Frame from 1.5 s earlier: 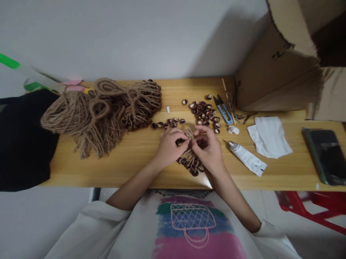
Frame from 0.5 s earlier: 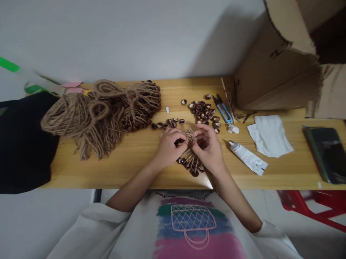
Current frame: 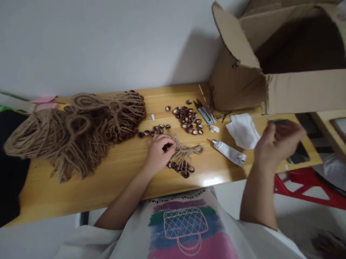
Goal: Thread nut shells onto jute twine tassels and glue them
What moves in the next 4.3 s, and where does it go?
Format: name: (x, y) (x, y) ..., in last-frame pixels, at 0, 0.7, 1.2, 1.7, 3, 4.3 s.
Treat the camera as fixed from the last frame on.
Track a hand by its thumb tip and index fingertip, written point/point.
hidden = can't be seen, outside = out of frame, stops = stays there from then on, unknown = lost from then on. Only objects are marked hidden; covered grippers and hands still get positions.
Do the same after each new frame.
right hand: (266, 130)/(284, 123) (266, 134)/(304, 123) (266, 134)/(303, 123) (266, 135)/(303, 123) (330, 142)/(321, 137) (330, 146)/(321, 141)

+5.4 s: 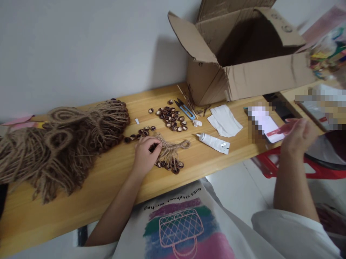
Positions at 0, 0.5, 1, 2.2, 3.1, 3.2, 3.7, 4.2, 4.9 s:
small jute tassel with nut shells: (170, 153) (170, 154) (170, 154) (169, 161) (168, 159) (168, 159) (168, 158) (169, 156) (165, 159)
right hand: (305, 119)/(284, 120) (298, 122)/(283, 124) unknown

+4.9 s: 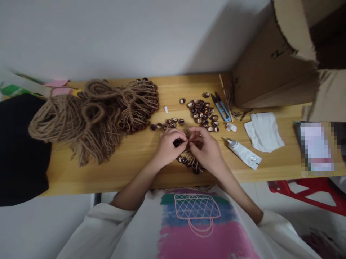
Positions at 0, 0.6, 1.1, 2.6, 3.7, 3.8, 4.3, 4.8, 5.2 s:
dark brown nut shell: (153, 127) (153, 127) (153, 127) (153, 127) (153, 127) (153, 127) (153, 127) (166, 136) (176, 134)
left hand: (185, 141)/(187, 143) (185, 142)/(187, 143) (184, 144)/(187, 145) (185, 143)/(185, 145) (157, 132)/(156, 128) (152, 131)/(151, 126) (153, 131)/(152, 125) (165, 140)/(165, 135) (176, 138)/(176, 132)
right hand: (191, 143)/(189, 131) (193, 144)/(192, 132) (191, 147)/(189, 135) (191, 147)/(189, 136) (193, 147)/(190, 140) stops

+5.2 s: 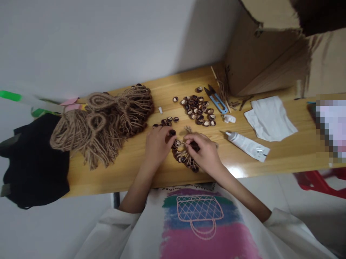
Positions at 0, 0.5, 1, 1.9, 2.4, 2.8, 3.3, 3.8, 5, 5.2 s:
dark brown nut shell: (172, 132) (173, 133) (178, 132) stops
left hand: (173, 137)/(172, 131) (172, 138)/(174, 133) (178, 137)/(179, 132) (180, 140)/(180, 134) (180, 140)/(181, 134) (181, 139)/(182, 133) (180, 140)/(184, 134) (180, 140)/(185, 133) (180, 139)/(180, 132) (182, 140)/(181, 134)
right hand: (189, 143)/(184, 139) (188, 142)/(184, 142) (189, 142)/(185, 141) (189, 140)/(185, 139) (189, 140)/(185, 137) (189, 141)/(188, 132) (188, 143)/(189, 128) (187, 143)/(187, 126) (187, 139)/(191, 125) (187, 140)/(190, 126)

